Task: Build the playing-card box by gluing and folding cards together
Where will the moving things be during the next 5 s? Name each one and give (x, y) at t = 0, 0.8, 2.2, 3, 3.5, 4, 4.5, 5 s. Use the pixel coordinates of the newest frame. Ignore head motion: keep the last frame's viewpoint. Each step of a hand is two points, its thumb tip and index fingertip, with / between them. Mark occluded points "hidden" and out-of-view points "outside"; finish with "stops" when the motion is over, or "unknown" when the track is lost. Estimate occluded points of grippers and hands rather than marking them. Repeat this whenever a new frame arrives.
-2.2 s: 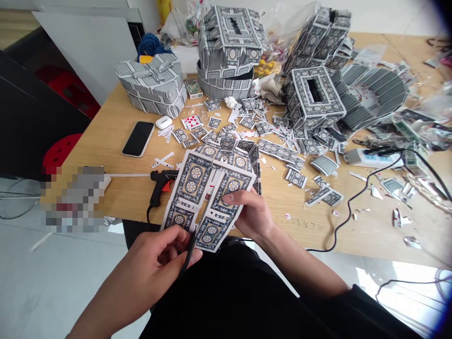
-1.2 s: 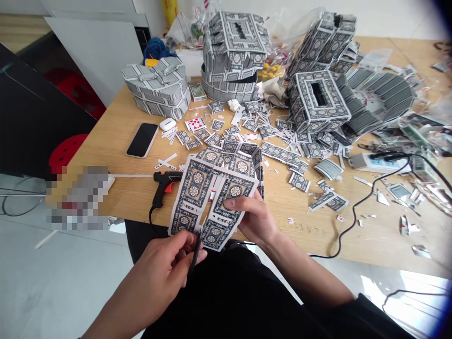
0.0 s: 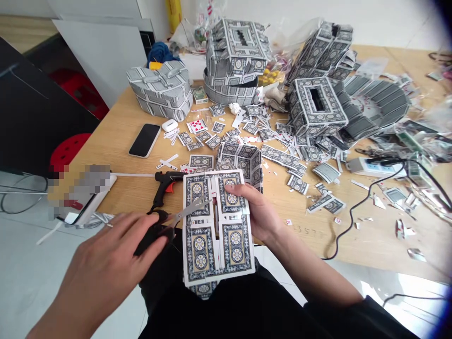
slotted playing-card lid panel with flaps: (217, 227) (215, 242) (238, 185) (220, 169) (204, 161) (212, 148) (213, 187) (191, 208)
black-handled scissors: (172, 222) (173, 220) (168, 195) (149, 200) (139, 191) (153, 194) (167, 225) (163, 251)
left hand: (157, 236)/(158, 224) (159, 231)/(150, 233) (192, 214)/(183, 196) (180, 201)/(165, 192) (168, 190)/(155, 185) (186, 195)/(175, 188) (176, 242)/(169, 234) (166, 263)/(149, 268)
right hand: (224, 188)/(216, 185) (216, 198)/(211, 195) (270, 158)/(250, 160) (225, 204)/(235, 175) (241, 187)/(238, 191) (206, 202)/(212, 183) (246, 175)/(258, 171) (219, 184)/(233, 183)

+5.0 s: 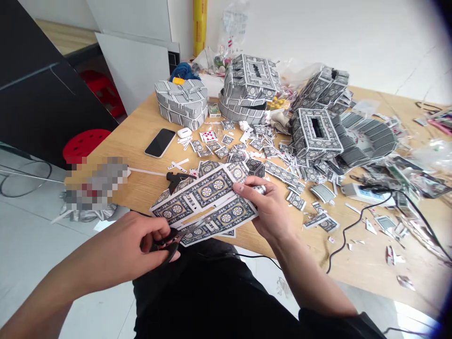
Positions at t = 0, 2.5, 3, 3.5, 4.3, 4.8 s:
left hand: (175, 251)/(158, 255) (181, 243)/(162, 254) (179, 254)/(160, 261) (175, 254)/(156, 261) (174, 253)/(156, 258) (181, 254)/(162, 261)
right hand: (234, 184)/(242, 187) (228, 191)/(238, 195) stops

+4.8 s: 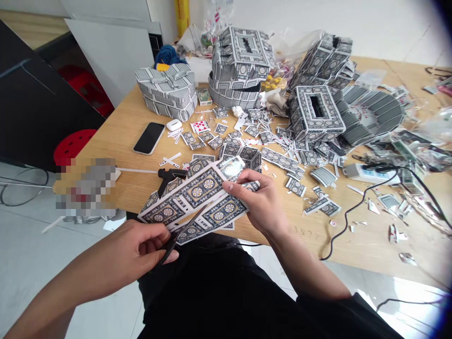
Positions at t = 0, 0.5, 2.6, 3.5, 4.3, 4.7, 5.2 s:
slotted playing-card lid panel with flaps: (198, 202) (199, 202) (211, 188) (205, 180) (201, 184) (201, 185) (218, 178)
black-handled scissors: (174, 237) (178, 235) hidden (194, 220) (191, 222) (190, 221) (205, 210)
right hand: (222, 184)/(231, 188) (223, 185)/(233, 189) (231, 182)/(244, 190) (229, 189)/(229, 184) (227, 192)/(227, 180) (228, 191)/(228, 178) (248, 185)/(244, 181)

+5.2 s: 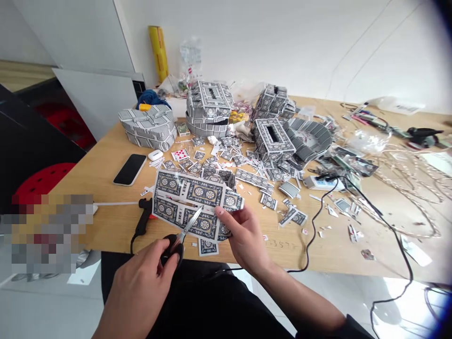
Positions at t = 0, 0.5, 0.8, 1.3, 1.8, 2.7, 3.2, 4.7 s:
slotted playing-card lid panel with flaps: (192, 204) (190, 211) (190, 213) (196, 208) (241, 176) (248, 163) (213, 184) (165, 244)
black-handled scissors: (182, 236) (182, 233) (182, 236) (174, 228) (144, 177) (153, 173) stops
open rectangular playing-card box: (219, 183) (219, 183) (219, 183) (219, 183) (219, 183) (219, 183) hidden (217, 196)
left hand: (165, 248)/(167, 247) (170, 249)/(171, 247) (169, 250)/(173, 252) (164, 241)/(162, 236) (145, 180)/(136, 179) (197, 174)/(195, 177) (206, 190)/(203, 183) (156, 242)/(157, 245)
right hand: (217, 208)/(216, 204) (214, 215)/(213, 206) (213, 216)/(212, 208) (223, 209)/(221, 204) (273, 180)/(271, 182) (258, 187)/(262, 177) (221, 238)/(216, 216) (214, 228)/(218, 230)

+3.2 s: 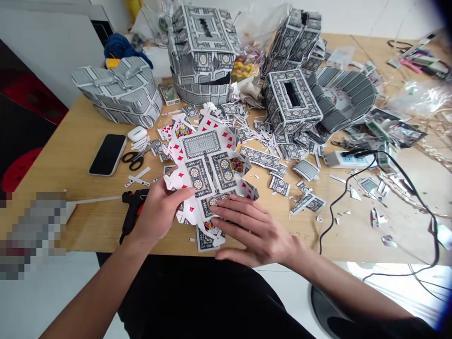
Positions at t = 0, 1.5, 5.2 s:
slotted playing-card lid panel with flaps: (208, 176) (150, 259) (187, 217)
open rectangular playing-card box: hidden (214, 186) (291, 95)
slotted playing-card lid with pointed tabs: (205, 30) (205, 30) (199, 7)
left hand: (199, 186)/(195, 175) (135, 261)/(141, 258) (172, 228)/(173, 214)
right hand: (221, 250)/(214, 221) (213, 224)/(218, 226) (230, 50)/(238, 42)

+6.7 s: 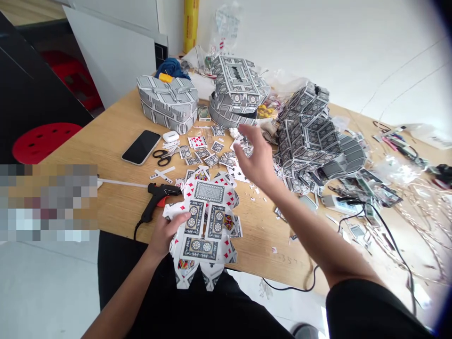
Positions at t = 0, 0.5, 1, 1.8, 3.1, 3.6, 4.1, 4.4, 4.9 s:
slotted playing-card lid panel with flaps: (205, 227) (207, 226) (245, 216) (240, 219) (242, 193) (240, 192) (225, 198) (231, 211) (226, 213)
left hand: (191, 209)/(190, 206) (193, 211)/(194, 205) (202, 218)/(217, 204) (210, 212)/(230, 207) (211, 220)/(232, 206) (226, 218)/(230, 224) (216, 206)/(219, 201) (221, 213)/(222, 203) (226, 213)/(215, 194)
right hand: (233, 146)/(234, 125) (237, 197)/(225, 204) (268, 192)/(244, 190) (264, 249)/(268, 226) (268, 223)/(276, 219) (250, 242)/(245, 235) (250, 244)/(254, 222) (255, 204)/(241, 204) (253, 223)/(249, 203)

